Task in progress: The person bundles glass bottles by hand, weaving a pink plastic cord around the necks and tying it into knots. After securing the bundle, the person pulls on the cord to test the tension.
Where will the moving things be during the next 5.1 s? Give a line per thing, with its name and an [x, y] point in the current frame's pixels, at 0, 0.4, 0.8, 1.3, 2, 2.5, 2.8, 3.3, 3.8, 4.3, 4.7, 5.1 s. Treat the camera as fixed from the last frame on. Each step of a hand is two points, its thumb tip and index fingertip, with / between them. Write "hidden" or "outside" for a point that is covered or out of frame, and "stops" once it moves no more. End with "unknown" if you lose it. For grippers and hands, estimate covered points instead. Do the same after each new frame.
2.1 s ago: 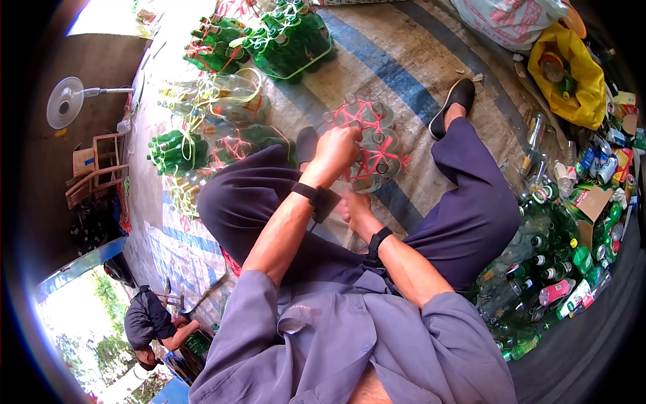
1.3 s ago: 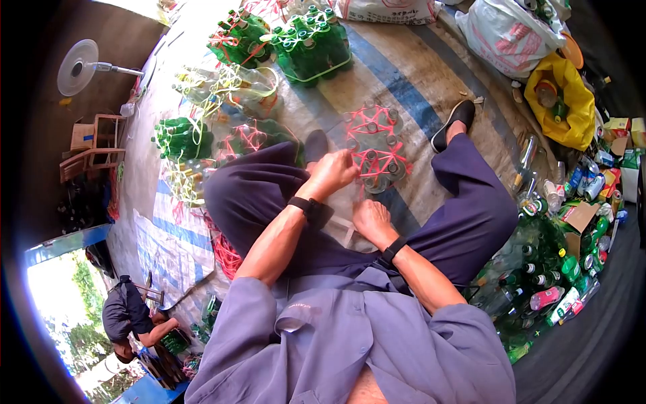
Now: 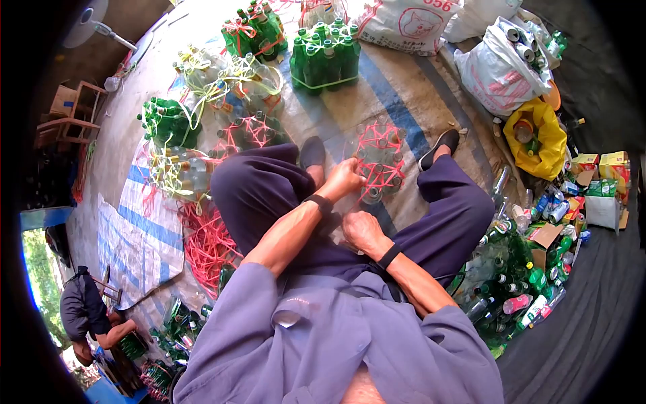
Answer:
left hand: [365, 178]/[355, 173] [364, 186]/[350, 191] [364, 193]/[362, 192] [349, 186]/[351, 184] [368, 171]/[372, 166] [358, 175]/[361, 167] [361, 172]/[364, 166] [382, 216]/[389, 211] [362, 174]/[366, 165] [365, 187]/[368, 182] [369, 178]/[367, 180] [369, 174]/[366, 177]
right hand: [344, 225]/[350, 227] [346, 215]/[353, 224] [344, 215]/[352, 224] [370, 202]/[377, 199] [366, 192]/[377, 191] [367, 191]/[376, 192] [368, 192]/[377, 188] [366, 195]/[362, 196] [368, 191]/[367, 201] [371, 182]/[370, 191] [382, 183]/[379, 188] [385, 181]/[386, 183]

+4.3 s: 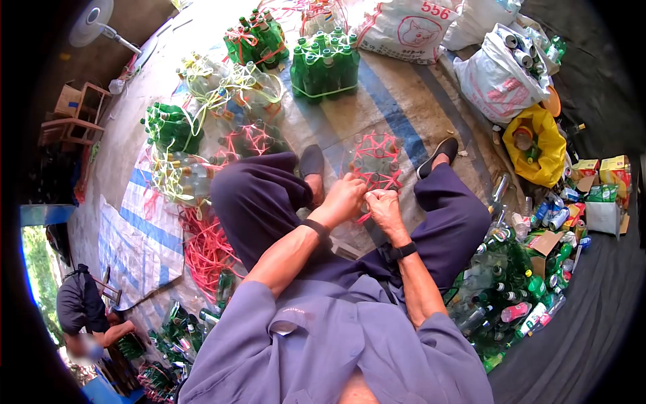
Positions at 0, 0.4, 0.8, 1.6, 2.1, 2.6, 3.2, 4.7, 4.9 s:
pink plastic cord: [371, 185] [375, 190] [374, 187] [372, 171] [369, 167] [369, 168] [371, 173] [372, 178] [372, 178]
left hand: [361, 196]/[364, 190] [365, 187]/[363, 188] [365, 183]/[362, 186] [371, 184]/[366, 181] [369, 184]/[365, 181] [366, 184]/[364, 181] [365, 185]/[362, 184] [363, 179]/[362, 177] [363, 177]/[362, 172]
right hand: [367, 190]/[366, 199] [378, 191]/[375, 196] [381, 190]/[382, 192] [374, 181]/[378, 185] [374, 180]/[380, 184] [372, 183]/[372, 187] stops

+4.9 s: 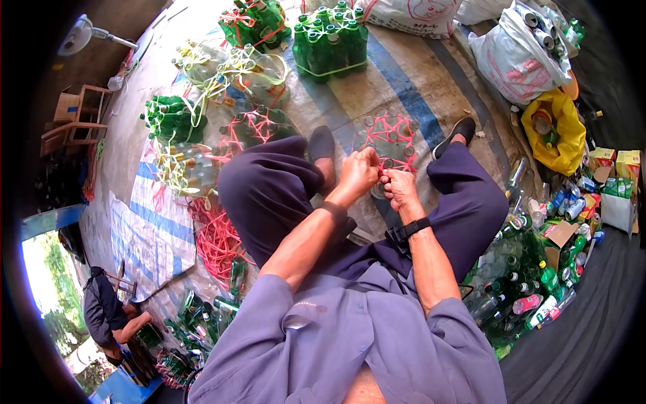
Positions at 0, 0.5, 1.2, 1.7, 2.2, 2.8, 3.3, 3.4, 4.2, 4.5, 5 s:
right hand: [384, 167]/[385, 172] [381, 168]/[383, 174] [379, 170]/[382, 173] [379, 173]/[382, 177] [366, 191]/[368, 191] [362, 201]/[365, 201] [356, 195]/[359, 197] [360, 193]/[361, 198] [397, 163]/[400, 162] [391, 171]/[393, 171] [384, 171]/[389, 173]

